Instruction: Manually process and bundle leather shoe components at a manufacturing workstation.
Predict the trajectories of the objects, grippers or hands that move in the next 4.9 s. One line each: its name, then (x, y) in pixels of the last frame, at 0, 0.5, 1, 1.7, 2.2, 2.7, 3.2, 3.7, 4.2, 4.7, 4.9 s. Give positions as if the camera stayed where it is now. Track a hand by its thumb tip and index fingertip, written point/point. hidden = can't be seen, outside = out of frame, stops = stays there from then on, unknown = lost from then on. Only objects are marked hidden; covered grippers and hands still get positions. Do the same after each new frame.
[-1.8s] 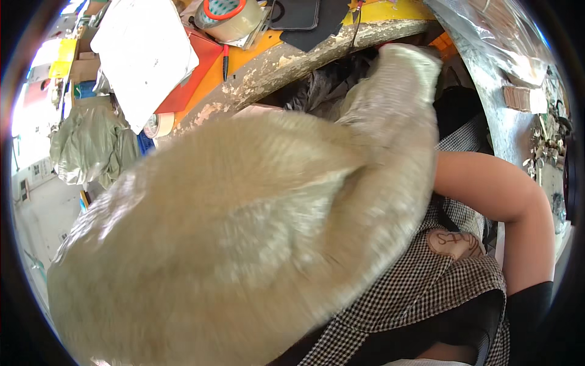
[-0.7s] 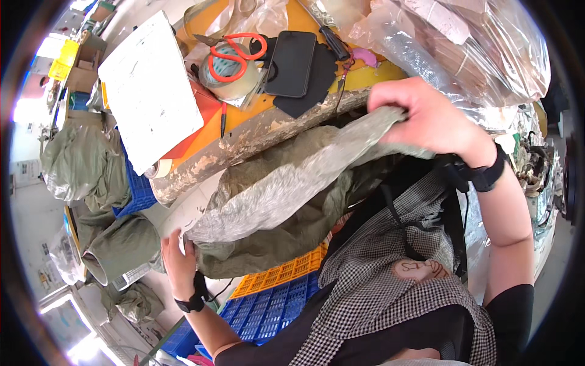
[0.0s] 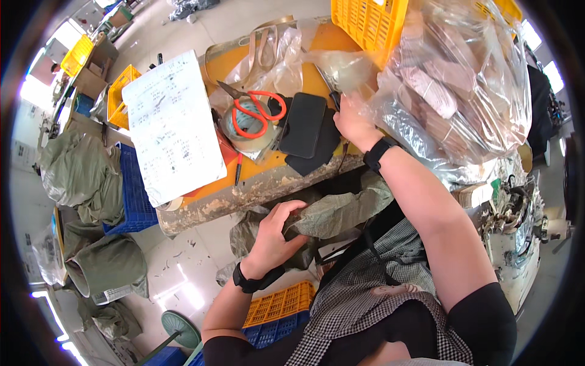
green woven sack: (311, 220) (315, 194) (347, 206) (339, 230) (334, 232) (319, 225) (318, 210) (315, 198) (307, 200) (301, 213) (348, 213)
long metal tool with black handle: (331, 90) (354, 149) (367, 229) (348, 225) (360, 210) (345, 207) (347, 204) stops
left hand: (303, 236)/(302, 207) (293, 172)/(289, 170) (318, 179)/(308, 181) (378, 250)/(380, 240) (243, 182)/(255, 182) (234, 178)/(249, 175) (272, 215)/(280, 212) (339, 241)/(342, 239) (325, 243)/(322, 242) (280, 256)/(279, 249) (329, 293)/(321, 281)
right hand: (335, 113)/(342, 100) (372, 195)/(366, 193) (365, 250)/(366, 246) (369, 252)/(362, 249) (372, 247)/(378, 256) (350, 230)/(350, 222) (318, 207)/(324, 198) (425, 257)/(425, 248) (451, 277)/(454, 266) (431, 270)/(433, 255) (391, 270)/(394, 244)

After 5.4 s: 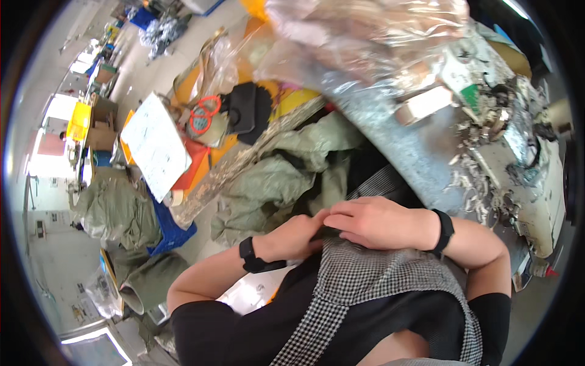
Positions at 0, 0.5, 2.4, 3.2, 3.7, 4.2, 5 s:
green woven sack: (279, 178) (319, 173) stops
thick stack of tan leather pieces: (424, 104) (424, 104) (424, 104) (424, 104) (415, 101) (465, 136) (439, 150)
small white rubber band: hidden hidden hidden (417, 106) (411, 108) (466, 135) hidden
left hand: (316, 245)/(328, 212) (324, 208)/(328, 206) (312, 186)/(314, 192) (386, 143)/(382, 139) (403, 120)/(411, 89) (467, 147)/(465, 130) (438, 161)/(439, 148)
right hand: (348, 232)/(340, 219) (468, 237)/(470, 226) (536, 220)/(547, 202) (540, 215)/(547, 207) (504, 209)/(510, 203) (466, 164)/(478, 146) (516, 194)/(512, 205)

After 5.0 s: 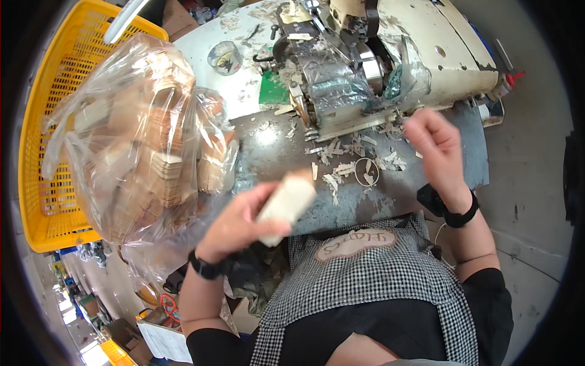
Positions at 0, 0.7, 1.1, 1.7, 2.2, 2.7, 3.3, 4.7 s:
thick stack of tan leather pieces: (287, 206) (264, 157) stops
large white rubber band: (367, 172) (367, 172) (367, 172) (366, 172) (450, 154) stops
yellow rubber band: (405, 146) (405, 146) (425, 147) (452, 164) stops
pile of pale leather shavings: (352, 160) (352, 160) (352, 160) (365, 153) (369, 156) (354, 158) (309, 178) hidden
left hand: (290, 227)/(292, 189) (305, 202)/(305, 166) (329, 191)/(331, 175) (341, 193)/(346, 170) (326, 193)/(323, 165) (319, 194)/(314, 159) (301, 206)/(296, 172) (255, 223)/(246, 199)
right hand: (404, 127)/(412, 140) (425, 154)/(431, 153) (435, 152)/(438, 150) (379, 186)/(381, 178) (393, 168)/(411, 134) (367, 172)/(393, 127) (340, 215)/(318, 165) (338, 191)/(332, 160)

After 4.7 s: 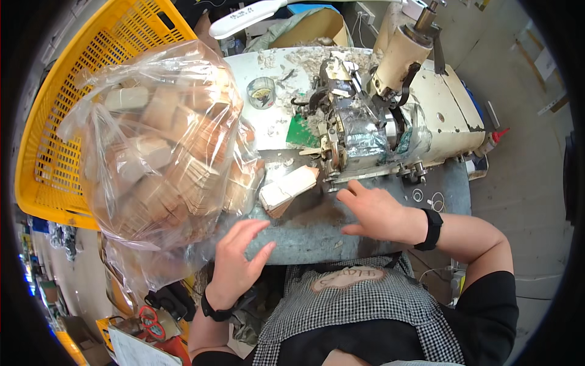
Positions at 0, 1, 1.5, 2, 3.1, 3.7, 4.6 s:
thick stack of tan leather pieces: (289, 190) (291, 188) (285, 187) (288, 188) (286, 182) (305, 191) (367, 221)
left hand: (272, 245)/(268, 222) (280, 184)/(271, 172) (263, 187)/(262, 177) (257, 183)/(260, 166) (285, 197)/(271, 151) (298, 214)/(294, 187) (364, 189)/(353, 166)
right hand: (346, 226)/(345, 199) (314, 220)/(298, 190) (312, 216)/(295, 185) (311, 216)/(294, 185) (329, 215)/(328, 201) (329, 211)/(331, 191) (355, 242)/(377, 214)

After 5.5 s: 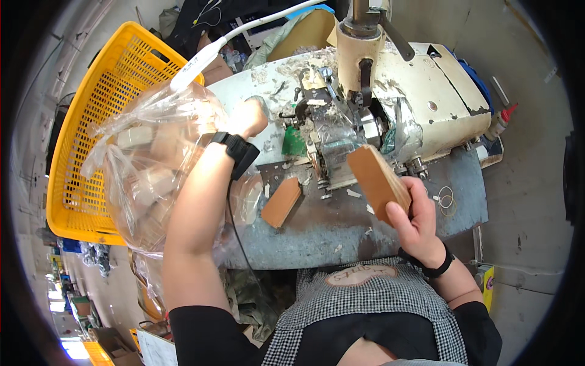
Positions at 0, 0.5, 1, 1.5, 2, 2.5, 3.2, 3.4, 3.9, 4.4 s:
thick stack of tan leather pieces: (378, 182) (372, 182) (367, 189) (356, 183) (360, 170) (365, 166) (370, 163) (372, 163) stops
left hand: (261, 119)/(256, 114) (260, 120)/(249, 118) (339, 178)/(363, 154) (336, 169)/(353, 153) (337, 166)/(353, 148) (336, 163)/(354, 145) (335, 165)/(356, 143) stops
right hand: (390, 204)/(398, 184) (386, 202)/(387, 183) (368, 193)/(368, 180) (356, 195)/(360, 184) (361, 186)/(362, 175) (365, 180)/(365, 173) (366, 180)/(366, 172) stops

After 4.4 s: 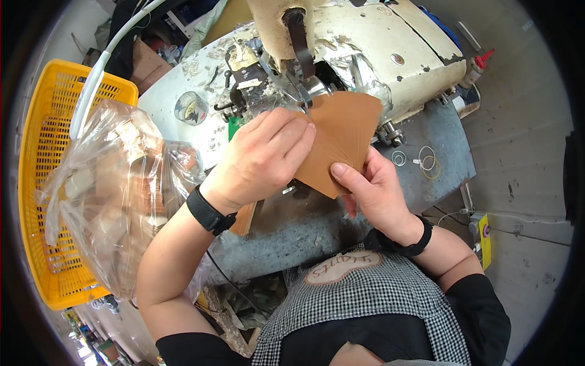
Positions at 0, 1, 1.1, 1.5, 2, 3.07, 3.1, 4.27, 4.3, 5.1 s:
thick stack of tan leather pieces: (336, 144) (338, 142) (338, 142) (346, 136) (347, 136) (353, 135) (352, 135) (356, 129) (357, 128) (335, 215)
left hand: (289, 157)/(310, 125) (284, 159)/(308, 126) (284, 159)/(308, 127) (284, 156)/(309, 123) (282, 157)/(308, 127) (281, 159)/(302, 134) (280, 157)/(300, 132) (285, 140)/(302, 126) (285, 140)/(303, 126) (317, 231)/(323, 199)
right hand: (332, 167)/(331, 154) (334, 163)/(332, 157) (334, 163)/(331, 157) (336, 159)/(330, 167) (337, 158)/(329, 170) (338, 157)/(332, 168) (338, 157)/(332, 168) (339, 153)/(331, 161) (342, 153)/(333, 161) (350, 225)/(341, 204)

